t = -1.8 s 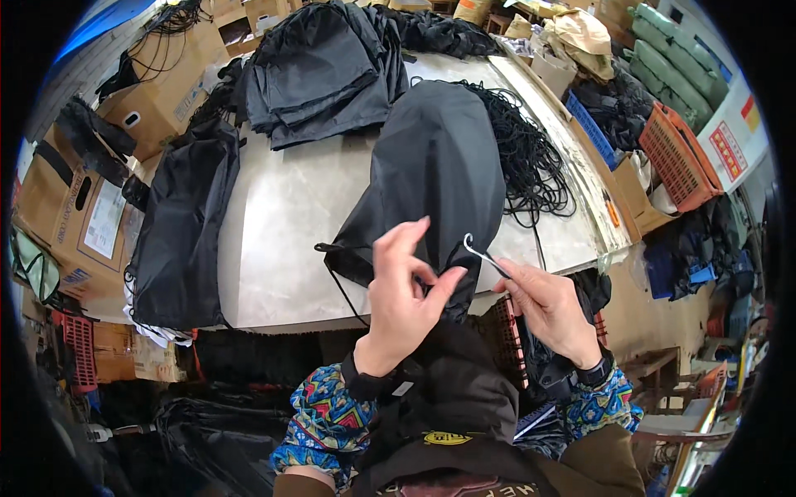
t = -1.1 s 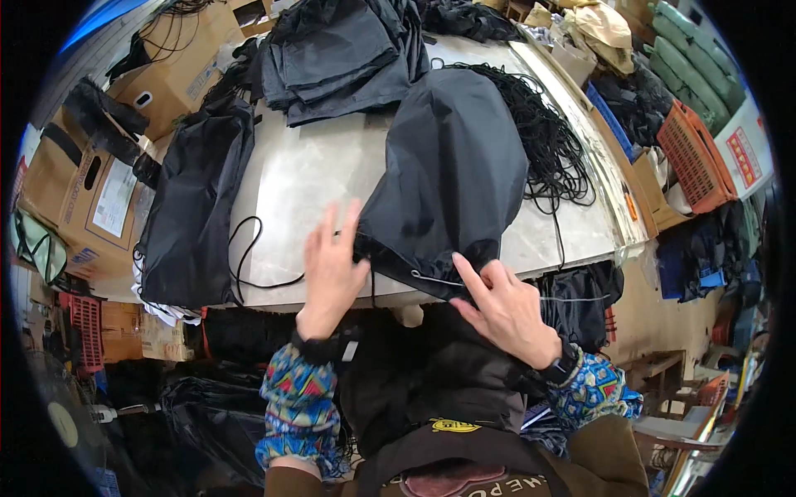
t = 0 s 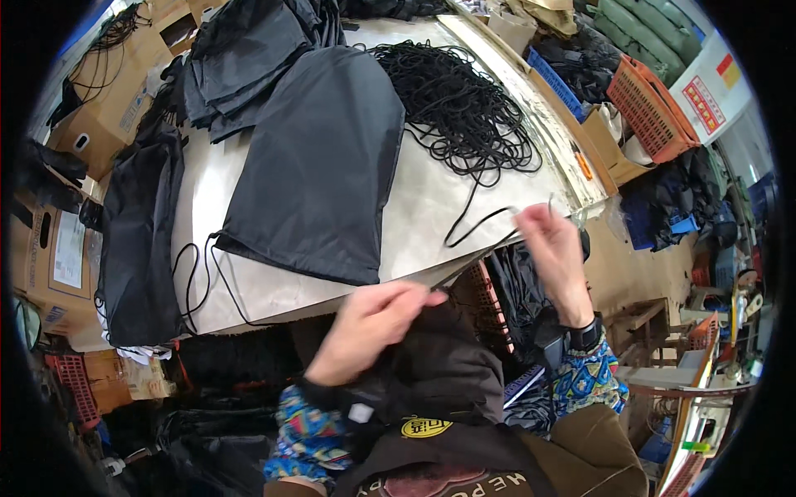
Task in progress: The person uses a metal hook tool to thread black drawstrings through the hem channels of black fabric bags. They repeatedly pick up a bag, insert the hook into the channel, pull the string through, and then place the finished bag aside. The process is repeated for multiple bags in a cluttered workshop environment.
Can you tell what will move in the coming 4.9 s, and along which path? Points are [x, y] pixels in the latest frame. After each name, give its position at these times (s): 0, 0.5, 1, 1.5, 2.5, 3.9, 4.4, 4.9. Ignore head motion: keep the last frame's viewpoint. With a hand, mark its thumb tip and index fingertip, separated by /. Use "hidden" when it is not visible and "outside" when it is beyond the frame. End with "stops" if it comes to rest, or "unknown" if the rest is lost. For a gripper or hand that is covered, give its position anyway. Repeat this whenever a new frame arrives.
metal hook tool: [537, 216] [584, 210] [616, 205] [573, 241] [411, 341] [475, 286] [392, 287] [429, 313]
black drawstring: [479, 257] [525, 239] [386, 306] [362, 304] [364, 328] [471, 240] [386, 279] [396, 290]
left hand: [421, 293]/[437, 301] [347, 347]/[364, 340] [196, 363]/[203, 359] [343, 315]/[359, 307] [356, 332]/[359, 324] [385, 279]/[384, 283] [346, 286]/[350, 296] [348, 278]/[355, 290]
right hand: [520, 217]/[521, 219] [444, 289]/[432, 255] [605, 209]/[602, 215] [456, 294]/[443, 291] [418, 355]/[394, 346] [491, 298]/[469, 309] [391, 298]/[392, 287] [422, 317]/[425, 313]

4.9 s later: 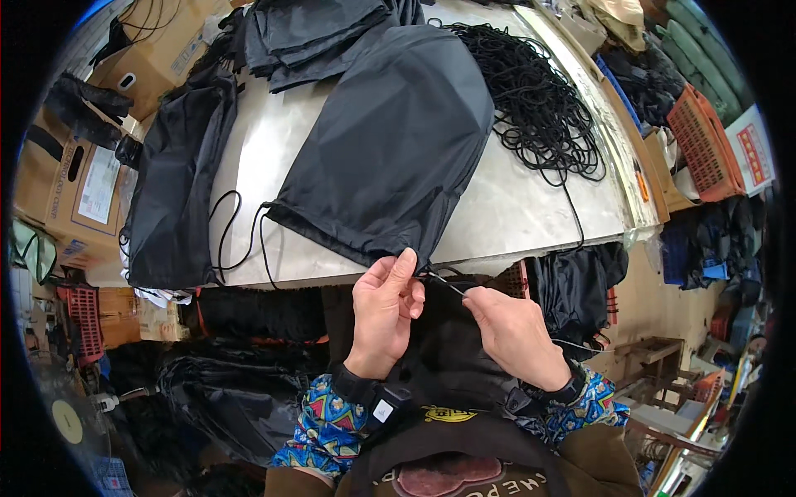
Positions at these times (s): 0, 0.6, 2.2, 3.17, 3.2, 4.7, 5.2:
metal hook tool: [479, 303] [490, 295] [670, 162] [475, 204] [479, 196] [464, 280] [485, 304]
black fabric bag: [388, 152] [381, 145] [514, 128] [445, 177] [446, 174] [468, 139] [422, 146]
black drawstring: [241, 231] [241, 231] [311, 229] [284, 217] [284, 217] [284, 217] [282, 197]
black drawstring: [450, 273] [439, 262] [563, 244] [494, 277] [495, 274] [432, 259] [401, 288]
left hand: [404, 252]/[408, 266] [399, 249]/[396, 265] [437, 246]/[443, 227] [348, 362]/[347, 364] [355, 369]/[353, 371] [372, 226]/[375, 248] [363, 219]/[381, 243]
right hand: [471, 306]/[475, 302] [464, 300]/[446, 269] [658, 170]/[628, 143] [483, 210]/[472, 222] [483, 203]/[473, 217] [520, 322]/[520, 301] [533, 341]/[531, 330]

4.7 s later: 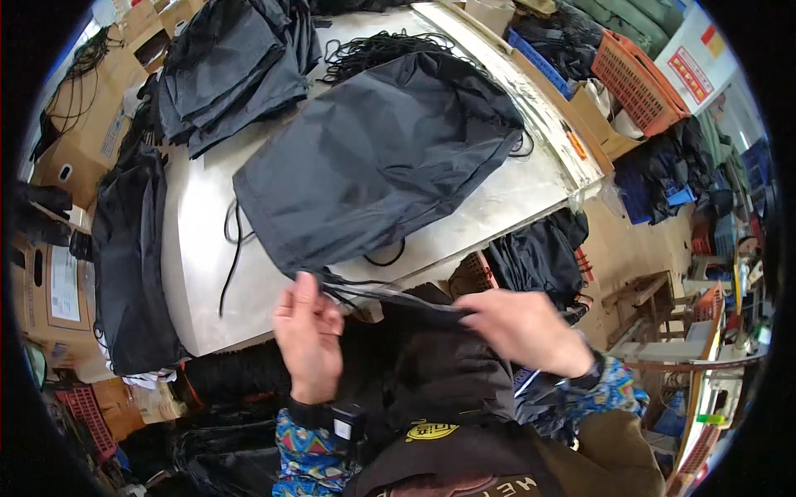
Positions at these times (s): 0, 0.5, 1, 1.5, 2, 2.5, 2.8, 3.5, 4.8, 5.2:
metal hook tool: [404, 299] [437, 313] [432, 308] [338, 73] [660, 147] [604, 161] hidden hidden hidden hidden
black fabric bag: [373, 159] [339, 178] [396, 174] [424, 240] [334, 329] [338, 306] [193, 270] [129, 255] [134, 270] [134, 270]
black drawstring: [234, 242] [211, 268] [250, 212] hidden hidden hidden hidden hidden hidden hidden
black drawstring: [367, 288] [352, 320] [272, 285] [362, 266] [471, 241] [446, 190] hidden hidden hidden hidden
black drawstring: hidden hidden hidden hidden hidden hidden hidden hidden [452, 204] [430, 251]
left hand: [301, 273]/[310, 293] [292, 268]/[316, 285] [415, 301]/[421, 321] [314, 327]/[312, 316] [246, 337]/[214, 318] [277, 253]/[276, 253] [72, 350]/[83, 342] [155, 215]/[136, 203] [362, 268]/[366, 270] [315, 324]/[316, 320]
right hand: [473, 324]/[466, 303] [496, 336]/[491, 325] [443, 319]/[439, 324] [430, 203]/[431, 153] [681, 131]/[654, 99] [594, 167]/[592, 143] [606, 167]/[597, 162] [571, 180]/[564, 183] [555, 163]/[553, 156] [499, 207]/[486, 171]

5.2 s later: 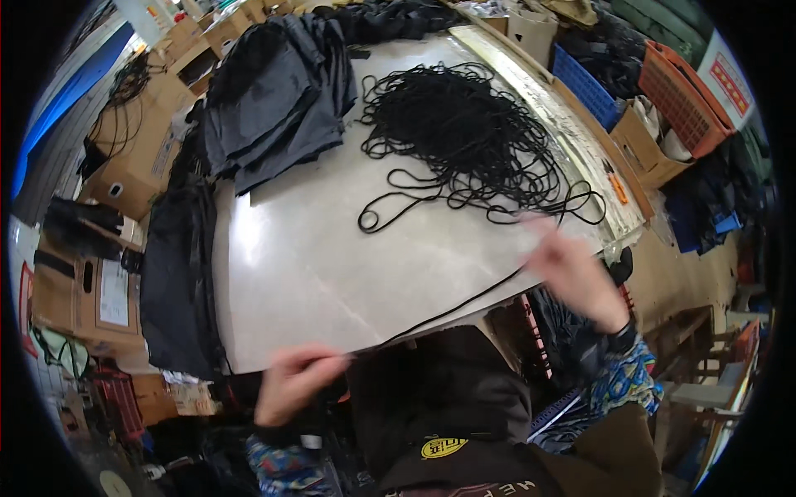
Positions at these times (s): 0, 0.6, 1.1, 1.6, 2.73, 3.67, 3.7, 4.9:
metal hook tool: hidden hidden [399, 366] [390, 349] [407, 379] [523, 283] [522, 287] [425, 321]
black fabric bag: [271, 102] [271, 102] [271, 102] [271, 102] [271, 102] [275, 69] [284, 71] [391, 236]
black drawstring: [454, 308] [393, 319] [376, 350] [348, 345] [373, 349] [515, 284] [515, 288] [427, 328]
left hand: [341, 363]/[344, 358] [255, 363]/[262, 353] [365, 365]/[374, 353] [345, 352]/[358, 344] [364, 346]/[374, 343] [282, 104]/[286, 93] [288, 108]/[295, 97] [396, 324]/[402, 334]
right hand: [530, 264]/[520, 226] [560, 248]/[555, 258] [410, 378]/[396, 376] [402, 364]/[389, 363] [424, 396]/[419, 392] [529, 289]/[523, 304] [530, 290]/[523, 304] [415, 348]/[424, 329]

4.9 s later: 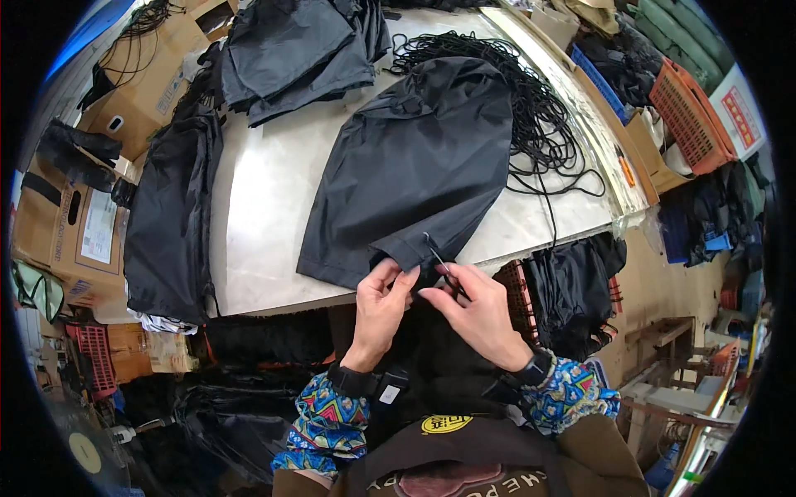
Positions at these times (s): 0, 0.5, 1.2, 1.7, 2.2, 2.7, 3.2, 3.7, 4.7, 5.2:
metal hook tool: [444, 263] [450, 268] [493, 310] [517, 313] [462, 268] [444, 293] [438, 312] [472, 312] [711, 297] [460, 220]
black fabric bag: [410, 180] [402, 187] [385, 189] [367, 190] [323, 196] [267, 214] [330, 185] [291, 217] [360, 161] [362, 152]
black drawstring: [445, 271] [446, 266] [451, 278] [446, 268] [455, 265] [441, 306] hidden hidden [564, 273] [458, 212]
left hand: [413, 264]/[418, 276] [416, 269]/[428, 275] [415, 260]/[426, 260] [427, 271]/[433, 269] [373, 240]/[381, 254] [350, 248]/[361, 280] [397, 285]/[397, 312] [327, 250]/[350, 266] [283, 251]/[283, 254] [413, 261]/[413, 247]
right hand: [431, 291]/[441, 272] [449, 284]/[447, 277] [460, 296]/[471, 299] [444, 292]/[445, 284] [540, 291]/[530, 279] [495, 319]/[490, 319] [449, 316]/[439, 327] [483, 309]/[481, 328] [723, 283]/[721, 271] [451, 228]/[446, 230]

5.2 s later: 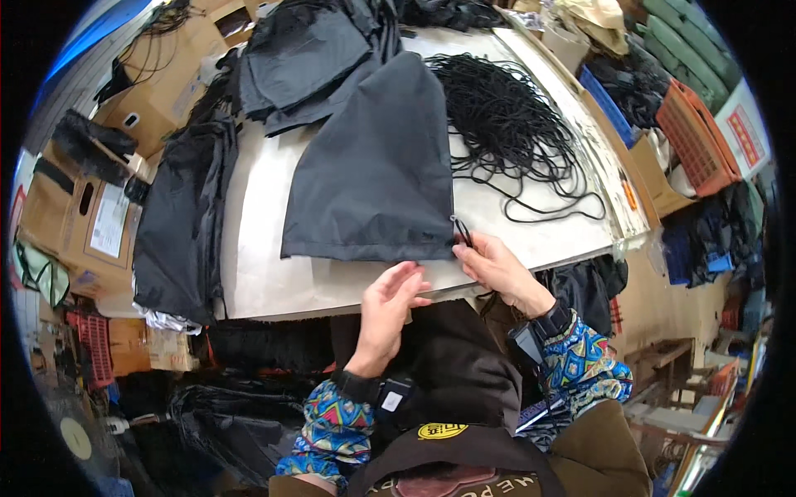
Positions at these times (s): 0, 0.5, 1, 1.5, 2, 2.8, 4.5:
metal hook tool: [464, 239] [426, 275] [442, 298] [435, 293] [436, 293] [447, 302] [687, 196]
black fabric bag: [376, 174] [390, 178] [389, 184] [387, 186] [387, 186] [384, 195] [509, 193]
black drawstring: [463, 231] [426, 273] [447, 282] [448, 282] [442, 280] [449, 294] [703, 189]
left hand: [418, 276]/[418, 263] [402, 285]/[408, 288] [406, 275]/[410, 280] [407, 278]/[412, 282] [399, 279]/[406, 287] [434, 296]/[434, 306] [455, 276]/[448, 272]
right hand: [455, 246]/[450, 248] [423, 283]/[431, 292] [446, 309]/[448, 300] [445, 306]/[443, 296] [446, 305]/[446, 298] [457, 314]/[451, 299] [662, 194]/[623, 199]

